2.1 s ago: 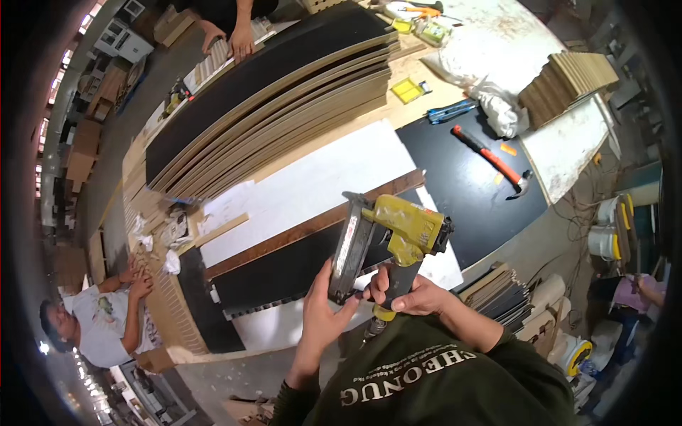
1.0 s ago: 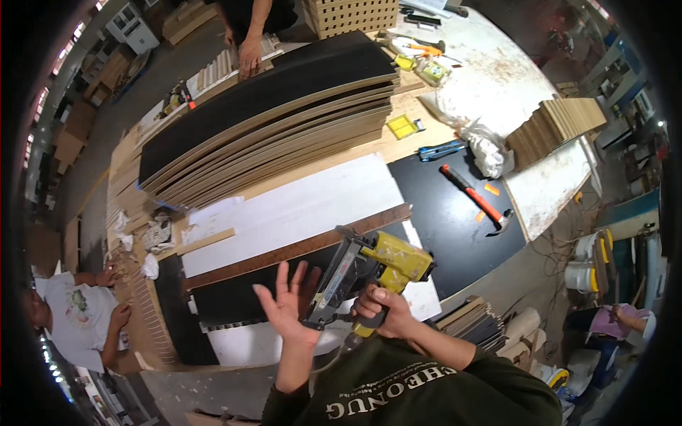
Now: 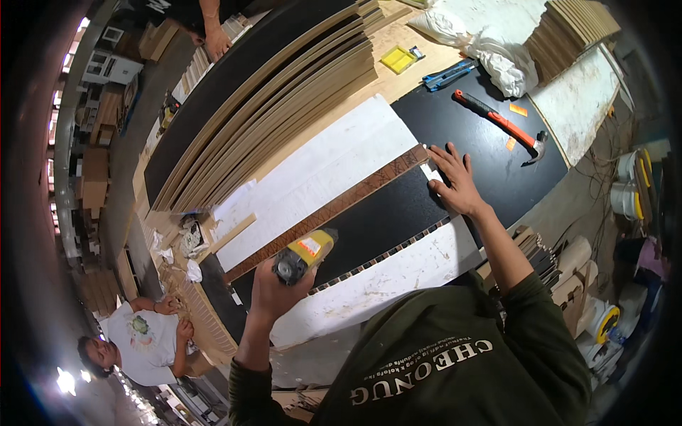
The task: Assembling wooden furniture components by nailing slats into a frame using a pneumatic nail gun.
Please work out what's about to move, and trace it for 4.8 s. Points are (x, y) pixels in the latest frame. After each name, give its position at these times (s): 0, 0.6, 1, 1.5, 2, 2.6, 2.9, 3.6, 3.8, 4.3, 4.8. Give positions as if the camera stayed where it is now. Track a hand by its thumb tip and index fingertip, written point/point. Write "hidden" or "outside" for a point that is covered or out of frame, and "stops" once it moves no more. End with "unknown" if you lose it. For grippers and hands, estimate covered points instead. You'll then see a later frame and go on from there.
yellow pneumatic nail gun: (305, 256) (311, 231) (313, 232) (324, 221) (333, 209) (346, 201) (349, 202) (364, 189) (374, 174) (369, 194) (301, 246)
left hand: (317, 271)/(303, 258) (319, 245)/(309, 238) (320, 246)/(310, 239) (331, 236)/(320, 230) (341, 226)/(330, 221) (355, 218)/(343, 209) (358, 218)/(344, 212) (377, 205)/(359, 201) (386, 192)/(371, 189) (384, 212)/(361, 206) (277, 284)/(273, 280)
right hand: (429, 186)/(432, 152) (423, 195)/(425, 155) (421, 195)/(425, 155) (421, 194)/(426, 155) (419, 195)/(424, 157) (418, 194)/(422, 155) (418, 195)/(423, 156) (415, 197)/(421, 158) (416, 192)/(422, 154) (418, 198)/(423, 162) (426, 187)/(427, 149)

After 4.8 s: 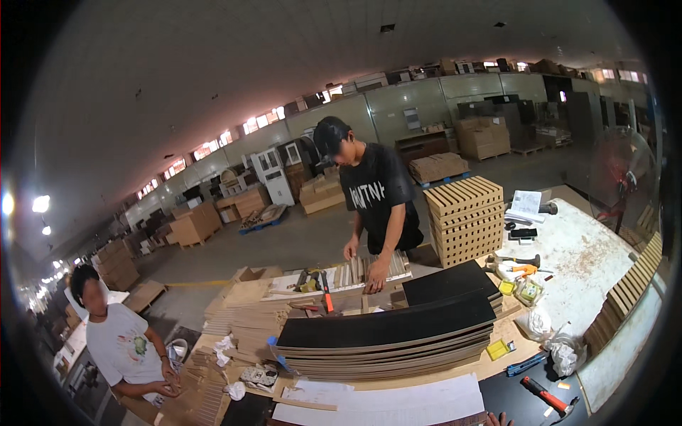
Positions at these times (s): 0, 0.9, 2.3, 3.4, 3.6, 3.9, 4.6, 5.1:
right hand: outside/(487, 412) outside outside outside outside outside outside outside

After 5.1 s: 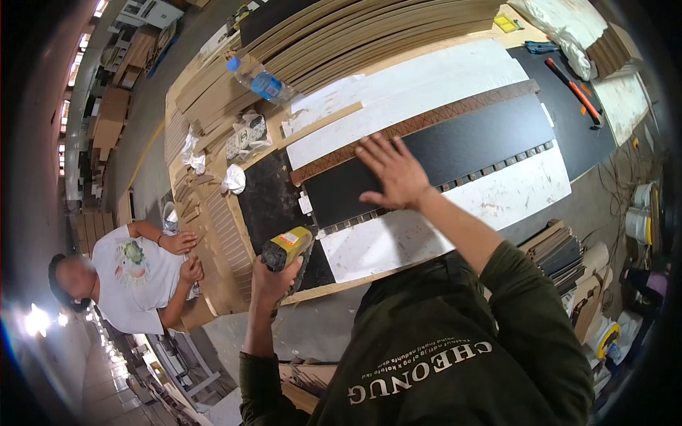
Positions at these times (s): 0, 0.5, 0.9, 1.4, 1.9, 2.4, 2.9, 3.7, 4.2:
yellow pneumatic nail gun: (288, 249) (292, 241) (291, 240) (292, 239) (301, 233) (312, 227) (322, 225) (337, 217) (338, 221)
left hand: (299, 259)/(294, 255) (302, 252)/(299, 254) (301, 251)/(297, 250) (303, 250)/(300, 248) (311, 245)/(306, 244) (321, 241)/(315, 238) (330, 242)/(326, 230) (347, 231)/(339, 230) (350, 236)/(340, 229)
right hand: (363, 195)/(362, 147) (394, 142)/(405, 108) (394, 143)/(405, 111) (394, 141)/(404, 112) (394, 141)/(405, 114) (393, 143)/(402, 115) (393, 143)/(403, 114) (505, 118)/(521, 90) (535, 122)/(538, 113)

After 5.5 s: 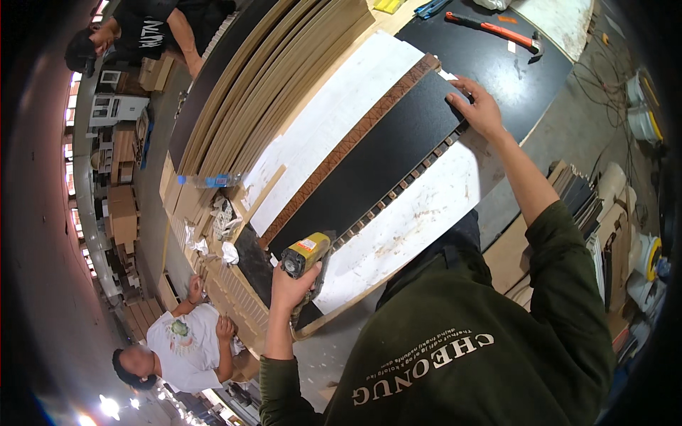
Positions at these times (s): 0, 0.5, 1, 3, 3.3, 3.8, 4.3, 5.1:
yellow pneumatic nail gun: (306, 255) (308, 253) (314, 246) (286, 220) (297, 248) (308, 252) (332, 241) (323, 240)
left hand: (319, 265)/(312, 260) (321, 265)/(312, 263) (325, 257)/(317, 260) (315, 242)/(310, 234) (303, 293)/(294, 273) (276, 301)/(284, 296) (291, 287)/(296, 293) (287, 296)/(274, 297)
right hand: (449, 96)/(454, 80) (448, 96)/(451, 83) (448, 96)/(450, 83) (322, 258)/(320, 235) (317, 290)/(303, 263) (328, 303)/(308, 274) (338, 246)/(347, 254) (343, 256)/(351, 256)

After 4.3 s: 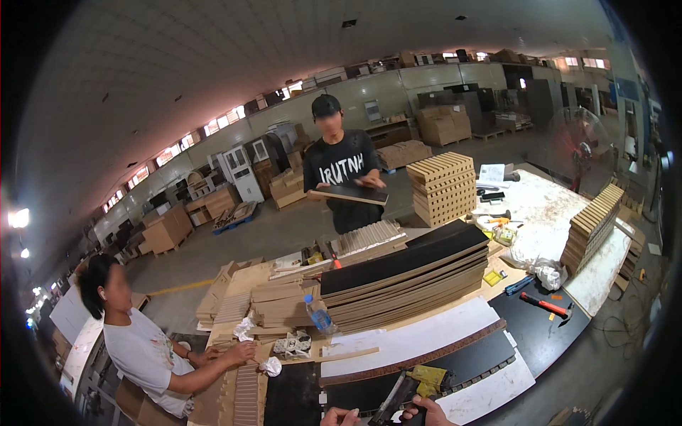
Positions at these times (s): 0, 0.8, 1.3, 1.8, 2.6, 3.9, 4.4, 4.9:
yellow pneumatic nail gun: (413, 392) (413, 387) (439, 372) (438, 369) (427, 382) (537, 379) hidden (591, 386)
left hand: (355, 410)/(352, 416) (348, 414)/(340, 408) (349, 417)/(333, 406) (408, 413)/(385, 385) (407, 418)/(385, 392) outside/(427, 413) (478, 416)/(487, 405) (506, 405)/(512, 394)
right hand: (417, 395)/(416, 403) (418, 400)/(419, 405) (448, 391)/(443, 394) (459, 386)/(448, 393) (441, 383)/(431, 394) (552, 384)/(541, 383) unknown

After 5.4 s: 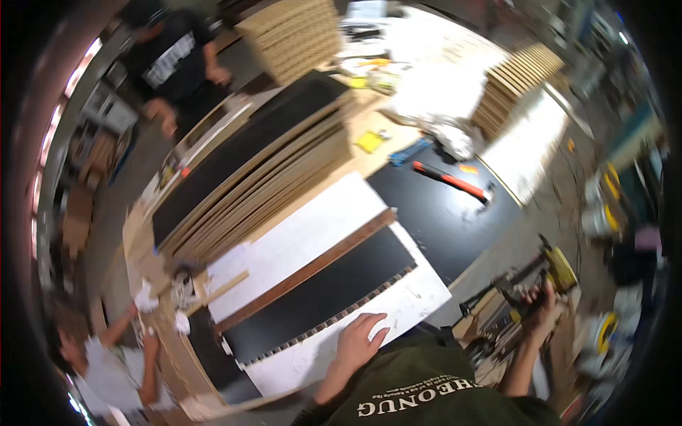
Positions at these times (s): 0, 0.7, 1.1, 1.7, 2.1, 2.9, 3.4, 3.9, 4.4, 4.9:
yellow pneumatic nail gun: (533, 283) (458, 248) (442, 208) (456, 178) (456, 178) (446, 210) (465, 223) (493, 264) (480, 300) (486, 297)
crumpled white rag: (452, 138) (452, 138) (452, 138) (456, 139) (469, 140) (469, 134) stops
copper-orange strip of nails: (468, 168) (468, 168) (468, 168) (468, 168) (468, 168) (405, 217) (426, 243) (443, 290) (461, 309) (481, 300)
left hand: (386, 329)/(384, 316) (391, 353)/(396, 341) (441, 310)/(440, 307) (449, 311)/(441, 311) (472, 188)/(470, 179) (407, 222)/(404, 221) (418, 246)/(421, 244) (437, 303)/(431, 290) (452, 320)/(440, 307) (472, 311)/(466, 305)
right hand: (552, 282)/(543, 282) (480, 246)/(468, 256) (435, 224)/(438, 232) (444, 138)/(442, 123) (474, 141)/(470, 124) (452, 225)/(444, 223) (458, 235)/(457, 232) (485, 261)/(475, 262) (474, 294)/(455, 296) (478, 298)/(459, 297)

